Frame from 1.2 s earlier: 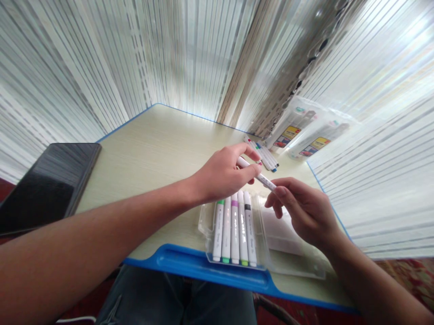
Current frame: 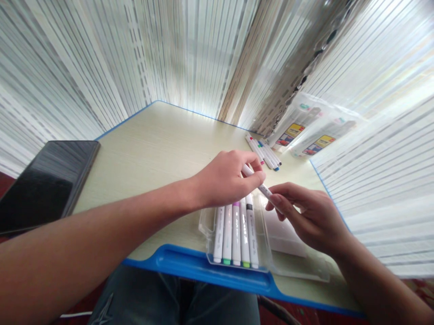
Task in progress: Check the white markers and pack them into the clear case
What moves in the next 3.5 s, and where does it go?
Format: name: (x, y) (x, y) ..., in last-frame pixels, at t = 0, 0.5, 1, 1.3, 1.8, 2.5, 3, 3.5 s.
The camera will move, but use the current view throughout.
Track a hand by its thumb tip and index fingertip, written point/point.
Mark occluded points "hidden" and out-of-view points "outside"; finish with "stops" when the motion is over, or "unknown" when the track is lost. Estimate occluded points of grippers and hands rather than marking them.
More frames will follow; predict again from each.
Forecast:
white marker with brown end: (264, 190) (264, 239) (260, 235) (257, 223) (275, 203) (274, 202) (275, 199) (278, 213)
left hand: (264, 178)/(260, 180) (260, 195)/(260, 202) (259, 191)/(259, 197) (255, 157)/(254, 168) (265, 170)/(263, 172) (260, 166)/(257, 169) (269, 169)/(267, 167) (274, 188)/(271, 177)
right hand: (272, 200)/(268, 204) (268, 202)/(266, 211) (256, 253)/(269, 238) (257, 231)/(266, 235) (271, 199)/(268, 216) (288, 218)/(287, 226) (279, 248)/(276, 228) (279, 257)/(280, 244)

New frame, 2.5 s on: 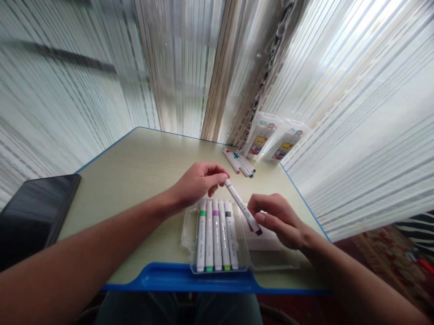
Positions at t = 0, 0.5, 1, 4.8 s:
white marker with brown end: (243, 207) (241, 204) (246, 216) (239, 176)
left hand: (230, 177)/(229, 180) (236, 180)/(237, 177) (243, 194)/(242, 185) (229, 179)/(231, 176)
right hand: (253, 218)/(256, 225) (248, 246)/(242, 229) (249, 253)/(247, 242) (248, 175)/(239, 175)

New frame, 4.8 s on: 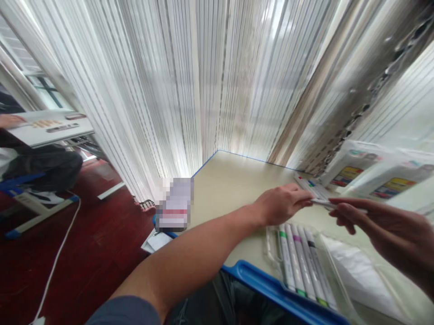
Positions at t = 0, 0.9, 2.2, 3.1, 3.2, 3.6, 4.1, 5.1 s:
white marker with brown end: (331, 204) (337, 207) (366, 259) (328, 260) (328, 260) (329, 265) (329, 267) (321, 247)
clear plastic marker case: (325, 267) (325, 267) (325, 267) (325, 267) (325, 267) (325, 267) (335, 270) (320, 244)
left hand: (315, 205)/(315, 202) (312, 201)/(310, 199) (319, 213)/(326, 214) (314, 234)/(328, 245) (314, 236)/(326, 248) (311, 237)/(321, 245) (313, 237)/(326, 242) (294, 179)/(293, 181)

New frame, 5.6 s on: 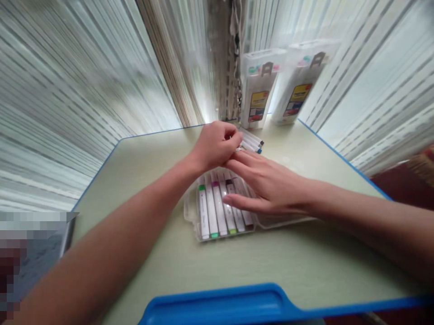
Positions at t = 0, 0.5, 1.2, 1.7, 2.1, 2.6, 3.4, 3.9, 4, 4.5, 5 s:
left hand: (239, 137)/(235, 150) (234, 153)/(224, 162) (233, 153)/(216, 158) (236, 153)/(219, 159) (236, 153)/(226, 163) (240, 152)/(229, 164) (240, 154)/(228, 162) (237, 149)/(224, 156) (237, 148)/(223, 155) stops
right hand: (225, 202)/(220, 173) (237, 176)/(233, 178) (239, 177)/(232, 178) (236, 179)/(232, 179) (234, 179)/(229, 174) (230, 179)/(228, 176) (228, 191)/(223, 180) (228, 197)/(220, 181) (228, 196)/(219, 180) (227, 198)/(212, 177) (231, 198)/(212, 178)

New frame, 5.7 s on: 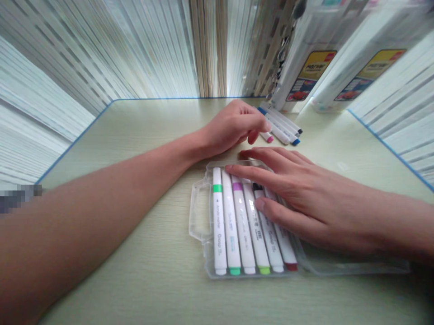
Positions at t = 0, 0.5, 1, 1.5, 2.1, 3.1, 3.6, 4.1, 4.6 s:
clear plastic marker case: (286, 219) (293, 225) (297, 228) (299, 231) (300, 232) (299, 235) (297, 232) (296, 231) (291, 224)
left hand: (267, 127)/(255, 140) (268, 127)/(258, 142) (269, 127)/(260, 141) (269, 128)/(261, 141) (268, 128)/(260, 141) (267, 128)/(260, 142) (267, 128)/(260, 141) (270, 128)/(261, 142) (246, 98)/(233, 117)
right hand: (257, 202)/(226, 171) (266, 216)/(227, 191) (270, 218)/(228, 194) (271, 221)/(225, 195) (255, 257)/(218, 196) (271, 308)/(221, 200) (267, 301)/(219, 200) (261, 286)/(220, 200) (288, 137)/(278, 145)

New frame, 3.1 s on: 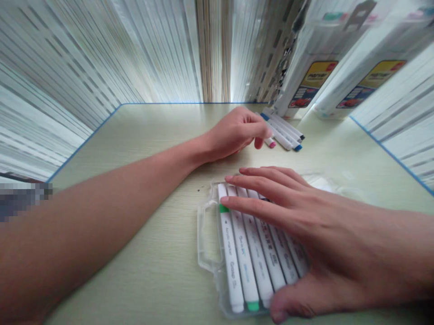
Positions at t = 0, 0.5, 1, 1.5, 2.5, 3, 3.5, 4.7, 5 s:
clear plastic marker case: (301, 240) (299, 237) (299, 237) (293, 229) stops
white marker with pink end: (268, 141) (268, 141) (268, 141) (268, 141) (258, 134) (254, 135) (252, 130) (263, 115) (255, 124)
left hand: (270, 134)/(263, 147) (270, 134)/(263, 146) (273, 134)/(264, 148) (250, 105)/(237, 123) (249, 104)/(244, 126) (221, 106)/(223, 122) (213, 121)/(216, 132) (239, 120)/(233, 124) (244, 126)/(237, 130)
right hand: (273, 314)/(224, 204) (268, 305)/(222, 203) (262, 290)/(223, 204) (290, 144)/(280, 151) (268, 143)/(273, 152) (283, 143)/(283, 145) (285, 135)/(284, 140) (312, 104)/(298, 111) (296, 122)/(290, 122)

